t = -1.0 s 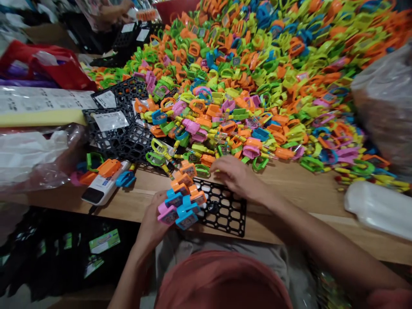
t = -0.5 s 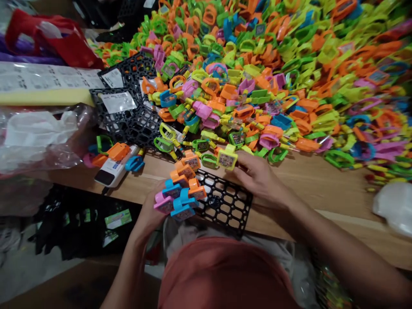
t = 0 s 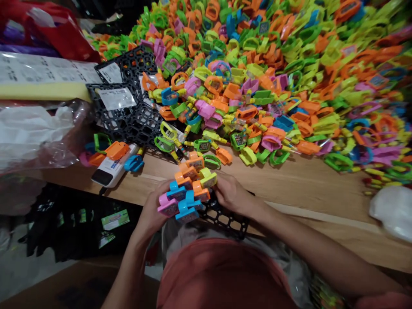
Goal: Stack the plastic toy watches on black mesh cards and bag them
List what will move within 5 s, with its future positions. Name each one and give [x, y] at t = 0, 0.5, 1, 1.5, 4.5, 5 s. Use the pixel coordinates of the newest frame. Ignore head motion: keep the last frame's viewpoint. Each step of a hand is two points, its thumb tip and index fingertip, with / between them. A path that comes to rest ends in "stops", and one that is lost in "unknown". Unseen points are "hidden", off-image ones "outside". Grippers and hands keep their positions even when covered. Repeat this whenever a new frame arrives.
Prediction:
black mesh card with toy watches: [212, 210] [201, 204] [197, 207] [200, 210] hidden [191, 190]
yellow toy watch: [208, 179] [185, 179] [185, 181] [187, 186] hidden [179, 162]
orange toy watch: hidden hidden [202, 167] [199, 165] hidden [179, 152]
left hand: [184, 201]/[183, 189] [167, 203]/[169, 198] [166, 205]/[166, 200] [167, 206]/[168, 199] unknown
right hand: [215, 185]/[206, 189] [219, 146]/[214, 150] [202, 176]/[195, 175] [197, 173]/[192, 173] [183, 199]/[178, 204] [205, 174]/[201, 165]

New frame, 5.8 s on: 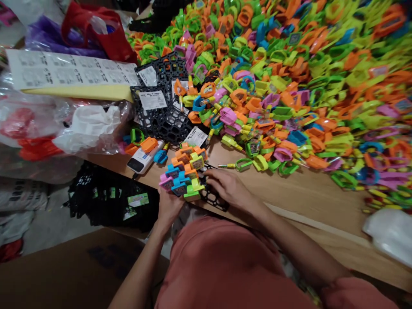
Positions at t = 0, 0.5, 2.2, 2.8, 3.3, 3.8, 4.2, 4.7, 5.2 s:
black mesh card with toy watches: [206, 187] [210, 191] [231, 186] [243, 187] [244, 194] [245, 196] [243, 197] [242, 200] [238, 187]
yellow toy watch: [197, 160] [199, 167] [221, 163] hidden hidden hidden hidden hidden hidden
orange toy watch: [200, 153] [203, 158] [225, 155] hidden hidden hidden hidden hidden hidden
green toy watch: [191, 194] [190, 200] [213, 194] hidden hidden hidden hidden hidden hidden
yellow toy watch: [197, 186] [197, 194] [222, 189] hidden hidden hidden hidden hidden hidden
green toy watch: [243, 164] [253, 168] [243, 178] [269, 174] hidden hidden hidden hidden hidden
pink toy watch: [283, 154] [283, 154] [283, 154] [256, 161] [233, 174] [239, 181] hidden hidden hidden
green toy watch: hidden hidden [273, 179] [273, 179] [273, 179] [273, 179] [251, 165] [237, 172] hidden
left hand: [191, 188]/[187, 184] [189, 191]/[186, 191] [194, 182]/[195, 175] [238, 175]/[242, 156] [242, 176]/[239, 171] [247, 173]/[239, 174] [244, 172]/[241, 174] [249, 176]/[254, 159] [241, 165]/[246, 154]
right hand: [211, 179]/[204, 175] [252, 182]/[253, 183] [293, 174]/[285, 170] [266, 176]/[258, 170] [238, 181]/[229, 178] [284, 172]/[272, 171] [247, 177]/[246, 172] [235, 182]/[229, 177] [304, 159]/[301, 157]

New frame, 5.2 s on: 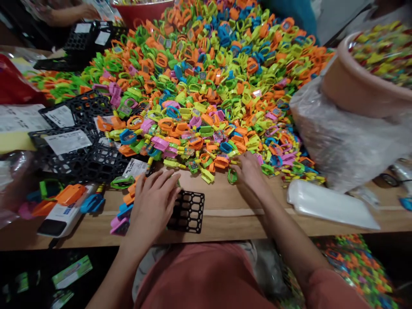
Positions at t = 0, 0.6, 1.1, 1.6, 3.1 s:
pink toy watch: hidden [217, 174] [185, 217] [175, 230] [173, 231]
orange toy watch: hidden [196, 184] [196, 184] [197, 186] [179, 218]
left hand: [178, 187]/[181, 175] [176, 191]/[181, 175] [173, 191]/[182, 175] [184, 201]/[182, 180] [179, 199]/[181, 183]
right hand: [234, 163]/[232, 162] [209, 188]/[209, 186] [186, 221]/[183, 229] [198, 185]/[189, 186] [235, 178]/[226, 174]

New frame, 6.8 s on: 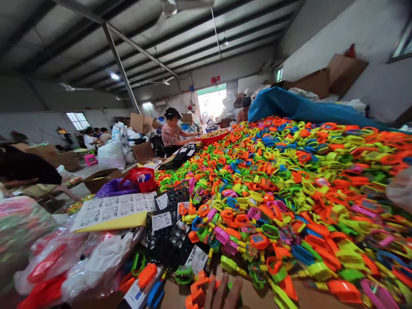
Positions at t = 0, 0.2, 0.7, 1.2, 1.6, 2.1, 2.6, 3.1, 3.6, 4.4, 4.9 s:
green toy watch: hidden hidden outside [267, 301] outside outside outside outside outside outside hidden

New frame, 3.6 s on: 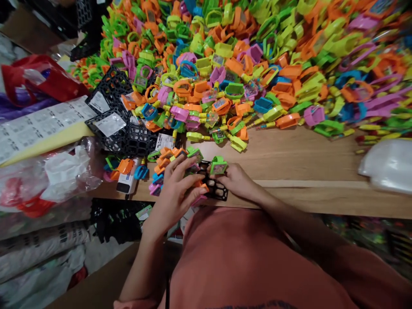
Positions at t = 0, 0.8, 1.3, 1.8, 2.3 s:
black mesh card with toy watches: [207, 183] [201, 179] [204, 180] [202, 183] [200, 188]
green toy watch: [218, 166] [203, 175] hidden hidden hidden
yellow toy watch: [238, 144] [238, 144] [238, 144] [223, 158] [208, 161]
left hand: [205, 187]/[205, 178] [202, 183]/[201, 166] [201, 172]/[202, 174] [196, 169]/[199, 154] [195, 169]/[198, 153]
right hand: [212, 176]/[208, 176] [208, 182]/[200, 183] [243, 147]/[237, 144] [228, 148]/[220, 147] [211, 169]/[207, 172]

